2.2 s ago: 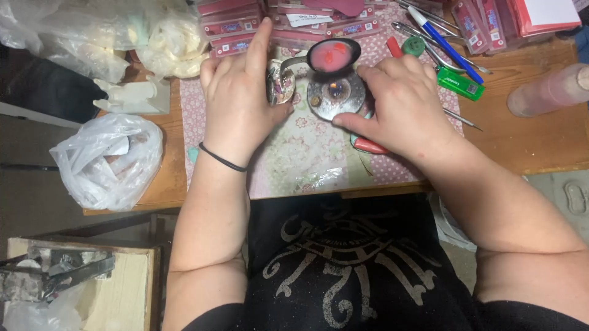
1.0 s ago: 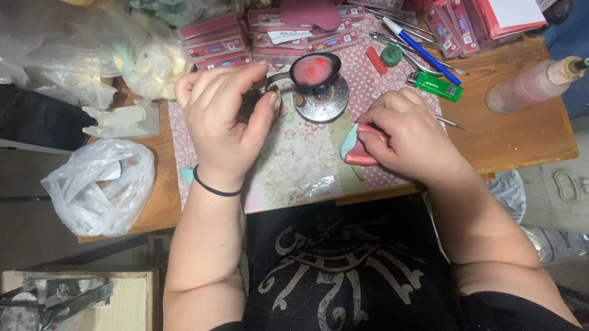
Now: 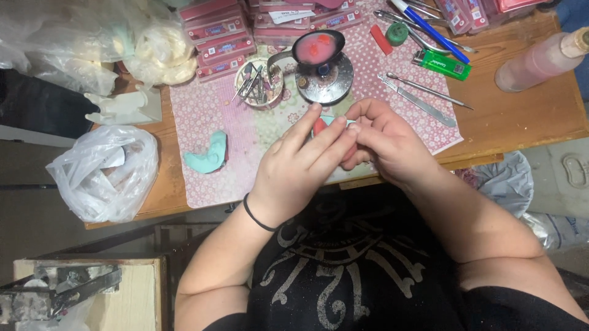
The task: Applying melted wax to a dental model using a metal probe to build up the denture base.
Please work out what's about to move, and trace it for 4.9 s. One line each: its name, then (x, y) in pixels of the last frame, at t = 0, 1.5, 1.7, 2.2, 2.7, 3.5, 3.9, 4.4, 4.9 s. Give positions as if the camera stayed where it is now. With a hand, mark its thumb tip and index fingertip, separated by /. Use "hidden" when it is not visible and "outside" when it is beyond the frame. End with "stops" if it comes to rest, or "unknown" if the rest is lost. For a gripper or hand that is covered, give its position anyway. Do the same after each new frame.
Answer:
teal dental model with red wax rim: (333, 131) (302, 125) (300, 127) (293, 122) (308, 126) (314, 128) (312, 124) (305, 119) (300, 119)
metal wax probe: (428, 90) (426, 88) (421, 90) (348, 93) (354, 73) (354, 68) stops
left hand: (341, 144)/(353, 129) (304, 143)/(292, 109) (303, 142)/(294, 112) (301, 142)/(285, 105) (311, 143)/(304, 109) (314, 143)/(312, 112) (315, 142)/(307, 107) (299, 133)/(298, 105) (297, 127)/(293, 109)
right hand: (348, 126)/(348, 121) (454, 100)/(452, 89) (450, 99)/(433, 87) (355, 82)/(347, 82) (375, 65)/(364, 61) (366, 65)/(363, 62) (362, 63)/(357, 59) (369, 60)/(363, 59) (368, 60)/(359, 59)

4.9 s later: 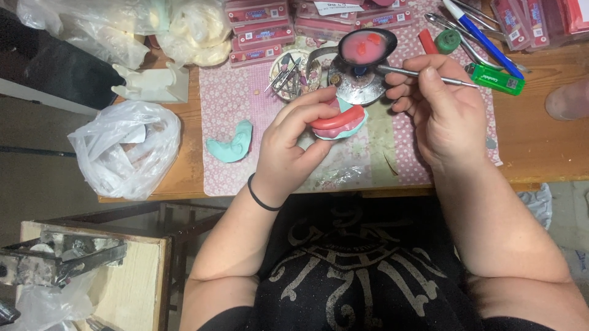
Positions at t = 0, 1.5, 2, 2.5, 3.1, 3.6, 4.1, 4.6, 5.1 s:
metal wax probe: (424, 76) (424, 76) (423, 77) (425, 76) (425, 77) (427, 77) (427, 77) (427, 78) (439, 72)
left hand: (334, 130)/(335, 111) (337, 127)/(336, 111) (344, 132)/(336, 110) (347, 139)/(338, 106) (342, 134)/(339, 109) (347, 139)/(343, 111) stops
right hand: (422, 68)/(410, 66) (423, 69)/(411, 67) (425, 69)/(412, 67) (425, 69)/(413, 66) (427, 69)/(414, 67) (427, 69)/(414, 67) (428, 69)/(414, 67) (426, 70)/(414, 69) (447, 64)/(431, 62)

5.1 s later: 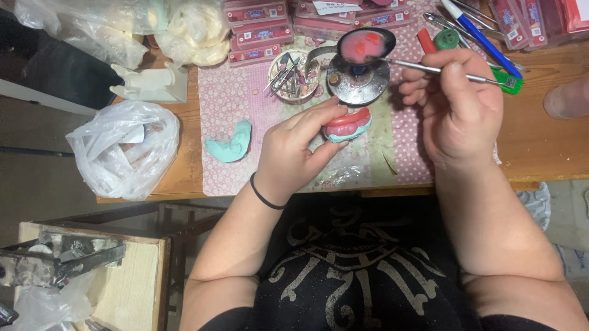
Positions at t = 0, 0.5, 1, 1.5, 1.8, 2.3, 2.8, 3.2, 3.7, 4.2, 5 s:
metal wax probe: (439, 71) (434, 69) (433, 70) (433, 70) (433, 70) (424, 110) (426, 115) (448, 79) (436, 68) (433, 69) (426, 113)
right hand: (447, 63)/(430, 61) (446, 61)/(428, 60) (444, 63)/(427, 61) (442, 64)/(426, 61) (442, 64)/(426, 61) (431, 102)/(417, 105) (426, 113)/(419, 111) (456, 73)/(444, 73) (448, 57)/(431, 59) (445, 61)/(430, 61) (428, 107)/(420, 107)

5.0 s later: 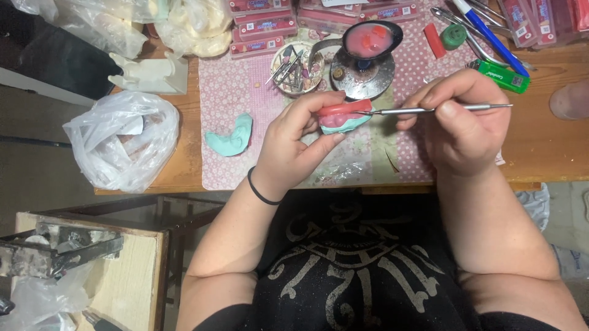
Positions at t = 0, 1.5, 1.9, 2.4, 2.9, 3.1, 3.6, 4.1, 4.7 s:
metal wax probe: (433, 109) (443, 63) (443, 64) (438, 102) (442, 102) (442, 102) (446, 95) (459, 76) (457, 61)
right hand: (436, 103)/(427, 103) (460, 52)/(439, 53) (458, 54)/(438, 55) (454, 89)/(434, 96) (461, 90)/(445, 94) (459, 89)/(445, 94) (464, 84)/(448, 86) (478, 64)/(459, 71) (485, 51)/(453, 50)

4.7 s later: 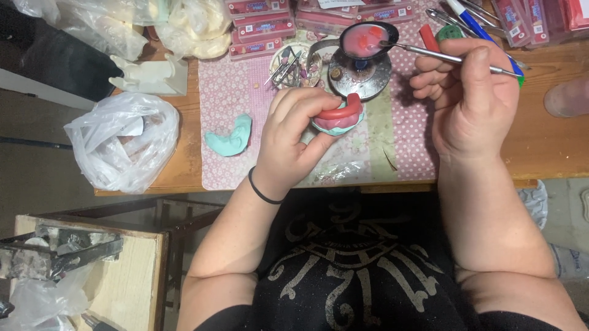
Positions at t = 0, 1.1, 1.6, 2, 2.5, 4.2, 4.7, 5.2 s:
metal wax probe: (452, 59) (490, 55) (488, 56) (436, 94) (435, 103) (421, 104) stops
left hand: (340, 128)/(336, 103) (344, 138)/(342, 100) (345, 137)/(336, 99) (349, 135)/(333, 98) (354, 132)/(342, 96) (347, 135)/(339, 101) (343, 136)/(335, 102) (342, 136)/(333, 102)
right hand: (478, 48)/(447, 49) (526, 56)/(496, 48) (510, 55)/(488, 52) (439, 100)/(433, 95) (426, 102)/(422, 94) unknown

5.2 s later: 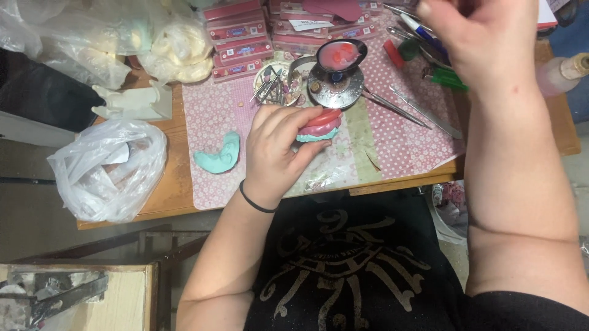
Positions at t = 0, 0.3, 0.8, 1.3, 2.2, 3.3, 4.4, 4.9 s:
metal wax probe: (394, 109) (393, 107) (407, 99) (399, 79) (397, 75) (399, 74) (408, 69) (405, 70)
right hand: (432, 13)/(441, 23) (397, 116)/(405, 110) (392, 126)/(393, 96) (384, 80)/(374, 75) (404, 69)/(384, 70) (408, 68)/(387, 70) (420, 64)/(401, 66) (419, 66)/(401, 68)

